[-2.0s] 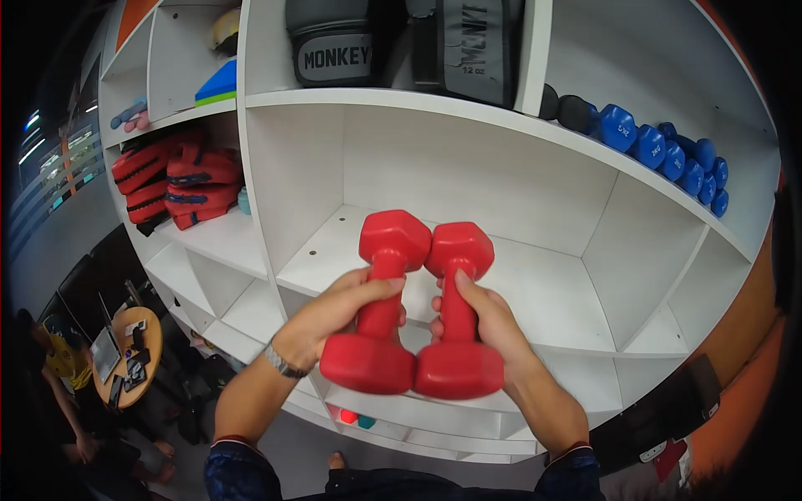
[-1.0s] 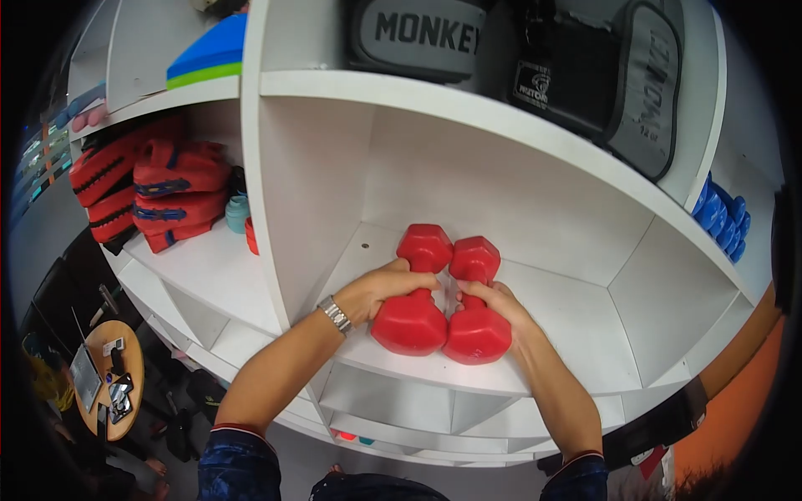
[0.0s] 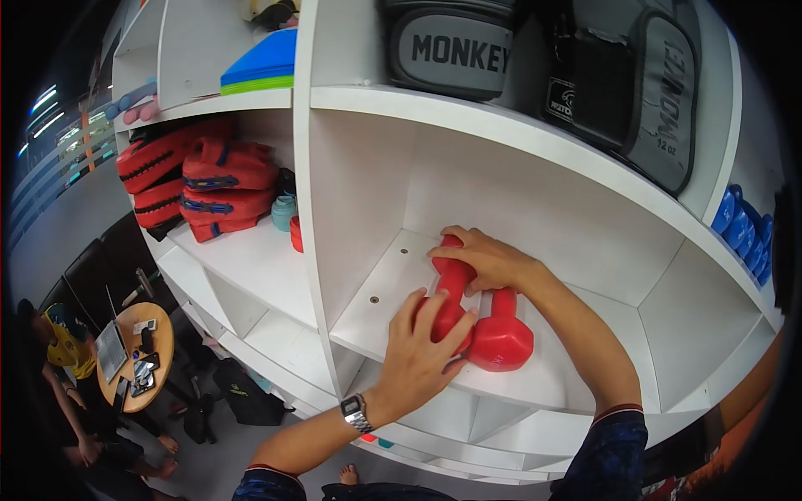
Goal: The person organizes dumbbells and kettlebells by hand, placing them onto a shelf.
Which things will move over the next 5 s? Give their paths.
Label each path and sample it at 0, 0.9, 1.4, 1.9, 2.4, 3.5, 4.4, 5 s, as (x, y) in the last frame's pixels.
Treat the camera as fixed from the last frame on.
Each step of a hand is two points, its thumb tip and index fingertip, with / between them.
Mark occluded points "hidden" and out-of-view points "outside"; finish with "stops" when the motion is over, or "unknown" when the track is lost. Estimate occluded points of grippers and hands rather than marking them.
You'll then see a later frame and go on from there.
red hex dumbbell: (451, 288) (418, 263) (424, 269) (422, 269) (422, 269) (422, 269) hidden hidden
red hex dumbbell: (503, 309) (503, 309) (503, 309) (491, 304) (493, 297) (484, 287) (512, 348) hidden
left hand: (460, 357)/(473, 316) (423, 329)/(430, 289) (420, 324)/(440, 308) (459, 367)/(486, 326) (486, 364)/(515, 355) (474, 339)/(506, 332) (500, 376)/(508, 357) unknown
right hand: (474, 283)/(437, 256) (435, 257)/(399, 233) (512, 273)/(489, 237) (502, 296)/(493, 246) (504, 289)/(497, 243) (543, 362)/(551, 335) outside unknown

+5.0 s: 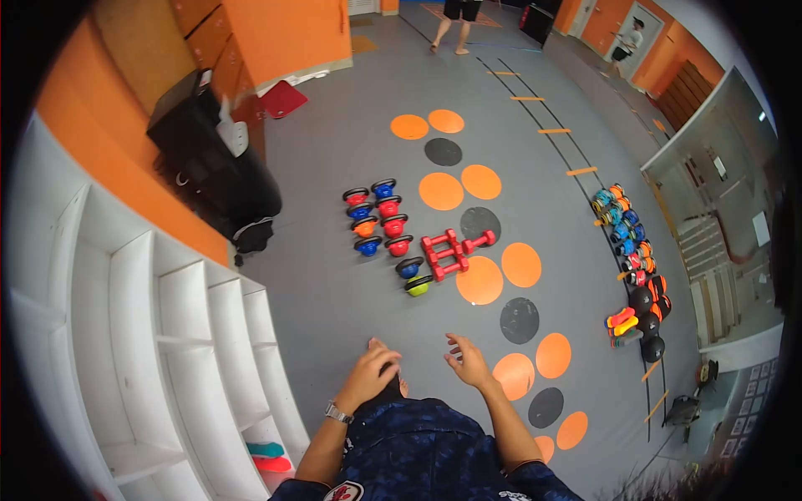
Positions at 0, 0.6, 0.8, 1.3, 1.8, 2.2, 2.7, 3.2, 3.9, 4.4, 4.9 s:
red hex dumbbell: (451, 269) (451, 269) (451, 269) (451, 269) (451, 269) (451, 269) (451, 269) (450, 268) (494, 246) (548, 239) (564, 296)
red hex dumbbell: (479, 242) (479, 242) (479, 242) (479, 242) (479, 242) (479, 242) (479, 242) (477, 243) (503, 211) (544, 197) (571, 242)
left hand: (395, 367)/(397, 358) (459, 250)/(458, 242) (477, 234)/(475, 229) (525, 229)/(520, 227) (494, 231)/(487, 233) (473, 253)/(467, 263) (451, 265)/(447, 275) (445, 267)/(439, 276) (494, 242)/(484, 247) (539, 235)/(528, 243) (548, 290)/(530, 305)
right hand: (447, 358)/(449, 335) (524, 280)/(521, 274) (534, 262)/(532, 257) (564, 212)/(559, 210) (528, 193)/(523, 196) (500, 221)/(499, 224) (476, 239)/(472, 248) (475, 241)/(474, 243) (500, 219)/(496, 219) (529, 216)/(522, 216) (539, 261)/(517, 269)

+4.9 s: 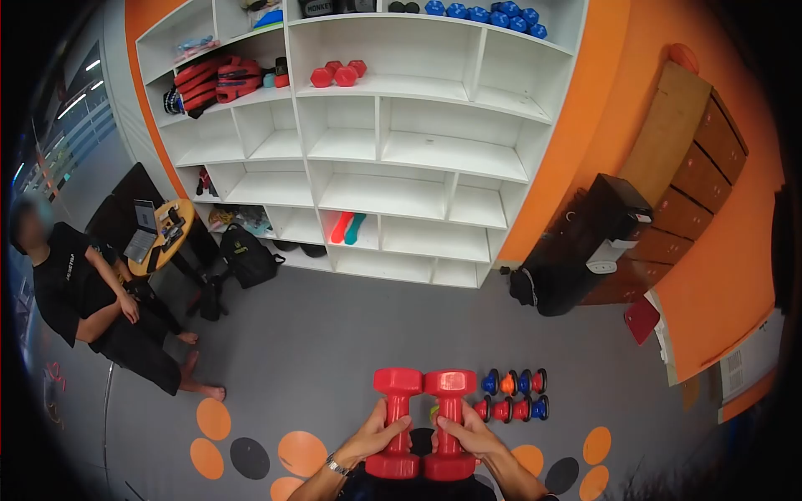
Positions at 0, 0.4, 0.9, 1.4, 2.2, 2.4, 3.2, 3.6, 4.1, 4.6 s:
red hex dumbbell: (396, 422) (381, 264) (364, 123) (357, 73) (394, 54) (395, 60) (394, 70) (392, 74) stops
red hex dumbbell: (450, 423) (435, 252) (399, 108) (380, 60) (412, 47) (413, 53) (412, 65) stops
left hand: (408, 417)/(402, 403) (395, 278)/(389, 254) (376, 137)/(373, 124) (365, 75)/(369, 77) (401, 51)/(399, 51) (403, 57)/(401, 57) (401, 67)/(401, 70) (398, 67)/(397, 74) (388, 64)/(384, 67) (391, 83)/(395, 67)
right hand: (439, 420)/(440, 404) (428, 278)/(430, 260) (401, 133)/(402, 130) (386, 74)/(387, 74) (408, 51)/(412, 53) (410, 58)/(413, 58) (411, 69)/(409, 72) (410, 67)/(412, 75) (416, 64)/(424, 65) (396, 75)/(381, 62)

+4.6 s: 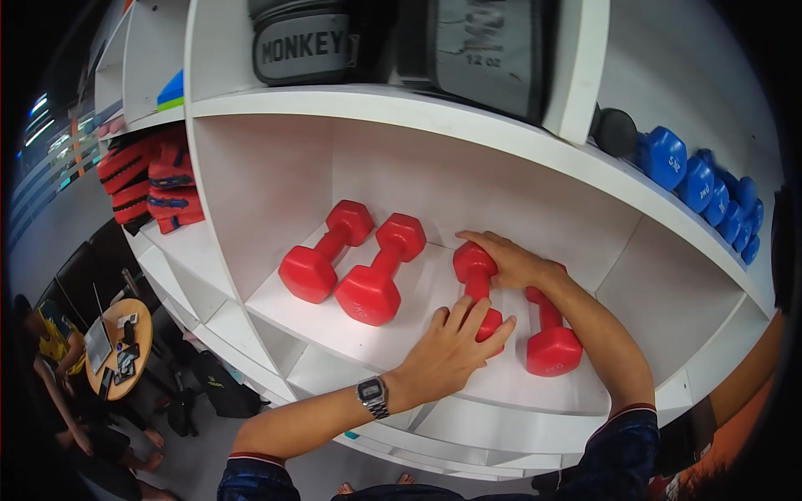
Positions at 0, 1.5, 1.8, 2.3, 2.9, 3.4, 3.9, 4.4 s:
red hex dumbbell: (477, 289) (447, 282) (447, 282) (447, 282) (447, 282) (447, 282) hidden hidden
red hex dumbbell: (550, 319) (552, 312) (553, 312) (526, 298) (512, 298) (543, 331) (531, 341) (558, 440)
left hand: (483, 359)/(509, 321) (554, 383)/(574, 332) (549, 372)/(570, 330) (518, 353)/(544, 325) (499, 347)/(527, 317) (495, 348)/(524, 316) (496, 339)/(517, 311) (510, 486)/(524, 477)
right hand: (491, 287)/(463, 240) (561, 301)/(551, 260) (559, 305)/(552, 266) (532, 285)/(532, 249) (521, 286)/(522, 247) (533, 446)/(545, 434) outside outside

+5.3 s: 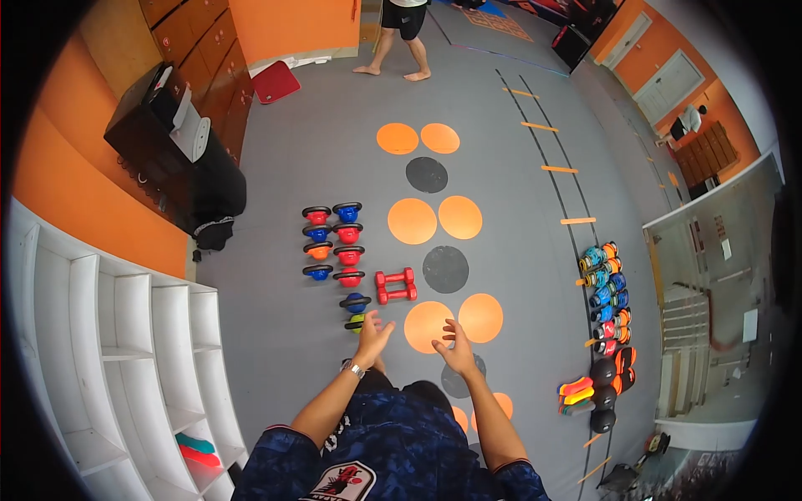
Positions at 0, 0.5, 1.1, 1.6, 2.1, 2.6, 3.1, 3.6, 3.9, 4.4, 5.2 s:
red hex dumbbell: (397, 294) (397, 294) (397, 294) (397, 294) (397, 294) (397, 294) (397, 294) (416, 286) (443, 285) (495, 333) (332, 480)
red hex dumbbell: (395, 278) (395, 278) (395, 278) (395, 278) (395, 278) (395, 278) (395, 278) (412, 268) (436, 258) (473, 301) (300, 428)
left hand: (394, 323)/(376, 311) (420, 294)/(405, 296) (432, 311)/(430, 314) (428, 300)/(426, 306) (415, 289)/(410, 297) (393, 291)/(391, 301) (392, 290)/(392, 292) (411, 282)/(411, 284) (440, 278)/(436, 280) (488, 332)/(475, 337) (320, 477)/(302, 475)
right hand: (433, 344)/(448, 320) (475, 289)/(472, 264) (473, 270)/(462, 259) (450, 246)/(437, 241) (413, 249)/(404, 247) (395, 282)/(389, 275) (391, 284)/(389, 281) (409, 276)/(408, 273) (435, 267)/(431, 266) (479, 317)/(471, 314) (302, 447)/(295, 445)

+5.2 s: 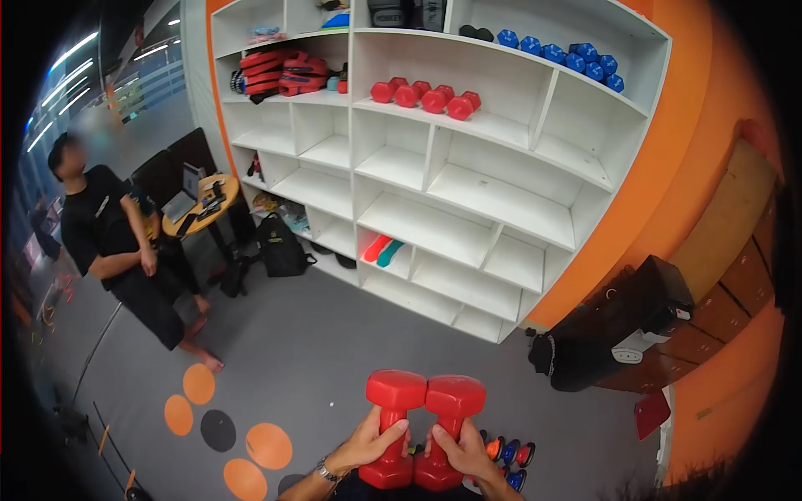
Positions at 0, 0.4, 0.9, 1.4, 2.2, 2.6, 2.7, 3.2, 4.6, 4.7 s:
red hex dumbbell: (392, 428) (400, 303) (422, 191) (479, 144) (495, 114) (495, 107) (495, 107) (496, 104) (494, 119) (494, 121)
red hex dumbbell: (446, 432) (447, 308) (462, 214) (522, 150) (527, 127) (521, 114) (520, 112) (520, 112) (516, 124) (516, 125)
left hand: (404, 425)/(406, 407) (408, 299)/(414, 285) (427, 187)/(436, 182) (482, 150)/(487, 135) (498, 118)/(501, 108) (499, 105)/(501, 102) (500, 102)/(501, 97) (504, 97)/(494, 93) (501, 114)/(495, 114) (502, 116)/(494, 115)
right hand: (436, 428)/(435, 420) (433, 303)/(436, 296) (443, 214)/(448, 206) (503, 149)/(508, 141) (509, 125)/(513, 120) (511, 109)/(514, 106) (511, 105)/(515, 104) (513, 101)/(523, 101) (508, 112)/(516, 120) (507, 114)/(515, 120)

